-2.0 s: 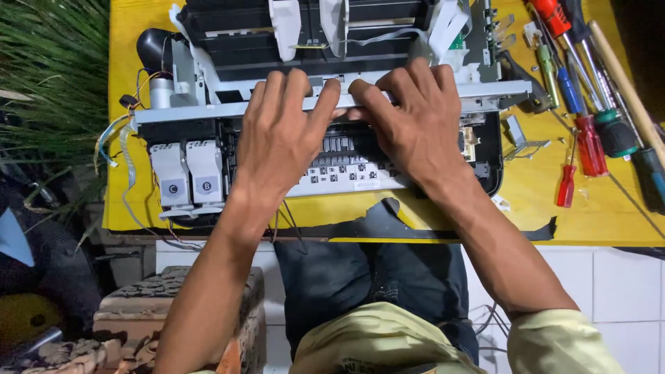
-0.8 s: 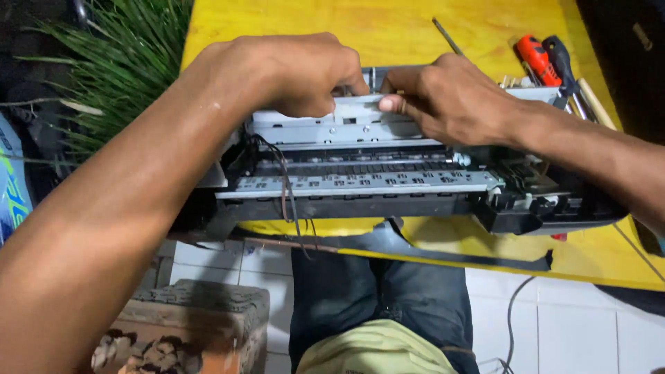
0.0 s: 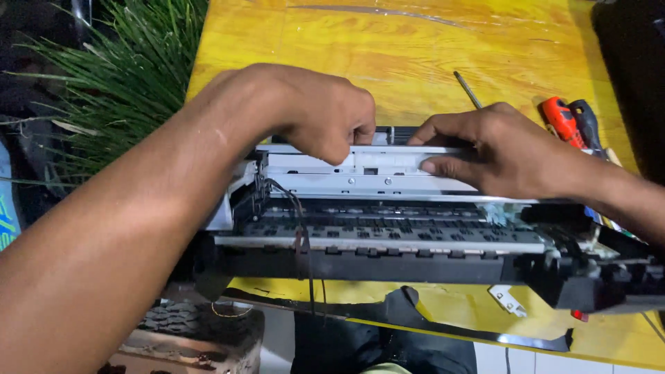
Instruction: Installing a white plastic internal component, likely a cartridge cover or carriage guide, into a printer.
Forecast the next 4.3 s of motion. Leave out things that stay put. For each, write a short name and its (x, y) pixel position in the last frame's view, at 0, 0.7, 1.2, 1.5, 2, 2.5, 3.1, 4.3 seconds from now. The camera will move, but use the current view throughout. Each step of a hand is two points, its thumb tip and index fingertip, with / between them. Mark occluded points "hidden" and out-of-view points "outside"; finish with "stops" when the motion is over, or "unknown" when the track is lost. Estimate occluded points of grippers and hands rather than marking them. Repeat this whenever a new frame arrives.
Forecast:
opened printer chassis: (384, 210) (383, 207) (382, 207) (382, 209) (380, 208) (399, 206) (402, 207) (403, 200)
white plastic guide strip: (387, 161) (395, 157) (396, 158) (395, 159) (394, 156) (406, 154) stops
left hand: (326, 142)/(331, 145) (366, 160)/(368, 154) (341, 147)/(346, 153) (359, 165)/(365, 159) (352, 174)/(372, 142) (347, 155)/(362, 156) (347, 162)/(346, 161) (342, 154)/(348, 134)
right hand: (425, 170)/(411, 152) (457, 162)/(409, 136) (457, 167)/(426, 142) (453, 164)/(422, 141) (461, 173)/(422, 136) (485, 160)/(445, 131) (502, 152)/(451, 132) (500, 137)/(482, 153)

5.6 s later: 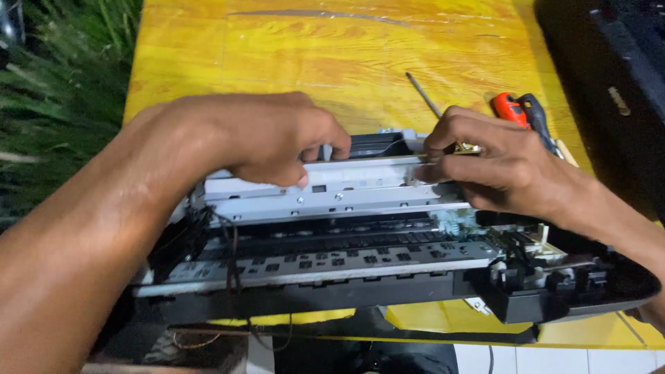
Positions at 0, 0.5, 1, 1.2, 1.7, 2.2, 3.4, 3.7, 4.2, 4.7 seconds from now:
white plastic guide strip: (353, 177) (353, 175) (353, 176) (371, 175) (382, 175) (381, 180) (355, 185) (353, 185) stops
left hand: (301, 180)/(327, 165) (320, 184)/(327, 167) (303, 177)/(328, 154) (349, 172)/(361, 160) (364, 173)/(406, 171) (364, 181)/(395, 180) (375, 183)/(395, 182) (377, 181)/(396, 188) (379, 182)/(390, 185) (378, 193)/(379, 179)
right hand: (443, 163)/(417, 167) (448, 149)/(420, 166) (431, 156)/(424, 168) (430, 159)/(419, 165) (436, 162)/(426, 168) (442, 161)/(423, 171) (438, 159)/(427, 170) stops

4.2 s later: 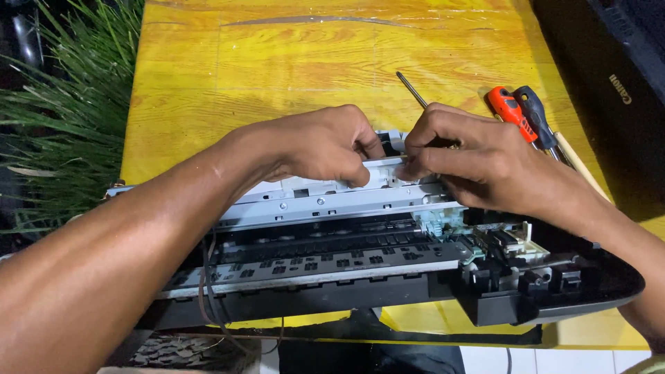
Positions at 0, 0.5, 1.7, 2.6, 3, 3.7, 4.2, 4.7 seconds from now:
left hand: (362, 182)/(376, 185) (364, 193)/(364, 180) (356, 182)/(359, 175) (352, 179)/(360, 169) (353, 182)/(350, 177) (349, 187)/(346, 177) (346, 188)/(337, 175) (302, 185)/(297, 163)
right hand: (415, 156)/(402, 168) (417, 154)/(403, 168) (416, 153)/(407, 168) (421, 150)/(406, 169) (416, 154)/(404, 171) (403, 168)/(409, 173) (404, 176)/(401, 177) (417, 150)/(397, 175)

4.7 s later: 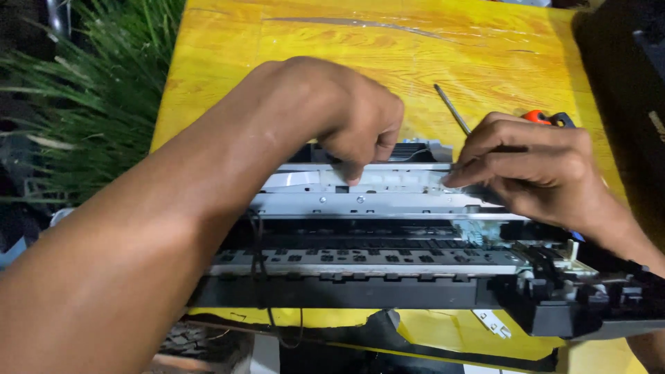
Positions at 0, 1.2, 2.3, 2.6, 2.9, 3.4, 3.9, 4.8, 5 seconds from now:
left hand: (345, 177)/(351, 153) (325, 170)/(350, 165) (315, 163)/(337, 156) (316, 163)/(340, 152) (318, 168)/(344, 159) (314, 163)/(350, 165) (311, 161)/(339, 165) (325, 162)/(357, 166) (327, 164)/(354, 165)
right hand: (469, 154)/(446, 178) (464, 169)/(450, 180) (455, 174)/(446, 177) (457, 181)/(447, 176) (459, 190)/(447, 176) (435, 205)/(413, 154) (408, 201)/(387, 182) (402, 196)/(367, 171) (401, 194)/(374, 173)

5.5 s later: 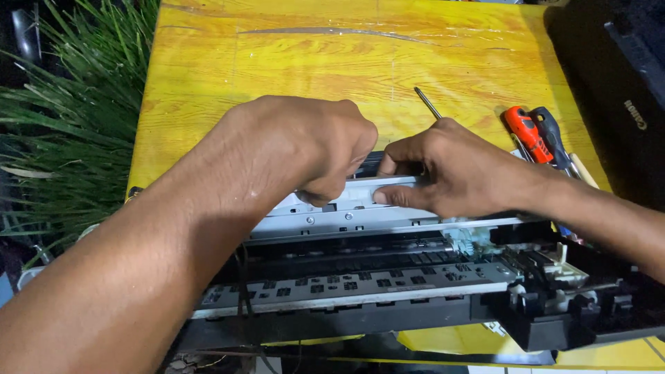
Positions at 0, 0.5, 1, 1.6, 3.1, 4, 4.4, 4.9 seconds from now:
white plastic guide strip: (359, 194) (364, 194) (364, 195) (366, 194) (376, 193) (384, 192) (381, 193) (377, 192)
left hand: (305, 185)/(318, 189) (307, 191)/(329, 189) (304, 191)/(319, 190) (323, 190)/(321, 191) (346, 187)/(337, 180) (352, 194)/(342, 173) (347, 192)/(334, 174) (357, 202)/(335, 178)
right hand: (376, 203)/(384, 195) (399, 211)/(371, 189) (400, 203)/(377, 197) (399, 204)/(381, 200) (398, 200)/(371, 186) (416, 179)/(392, 163) (422, 196)/(410, 191) (412, 199)/(417, 198)

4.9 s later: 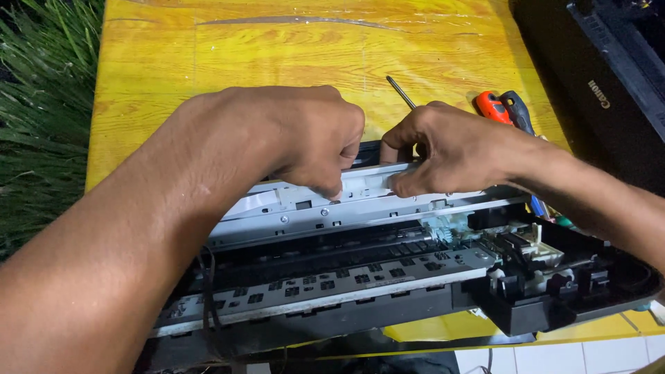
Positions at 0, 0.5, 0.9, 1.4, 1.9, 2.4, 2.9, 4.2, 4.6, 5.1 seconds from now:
white plastic guide strip: (354, 186) (356, 186) (357, 184) (358, 184) (368, 181) (358, 186) (384, 183) (398, 181) (390, 183) (405, 181)
left hand: (334, 199)/(308, 175) (324, 191)/(311, 161) (333, 196)/(312, 165) (334, 198)/(309, 169) (353, 195)/(307, 171) (331, 200)/(302, 172) (365, 191)/(340, 171) (382, 185)/(374, 195) (366, 197)/(361, 180) (393, 202)/(385, 170)
right hand: (390, 192)/(396, 190) (429, 171)/(415, 152) (435, 183)/(438, 173) (435, 190)/(427, 171) (433, 192)/(423, 176) (422, 200)/(416, 180) (416, 194)/(418, 180) (420, 192)/(420, 182) (421, 196)/(423, 182) (429, 189)/(429, 181)

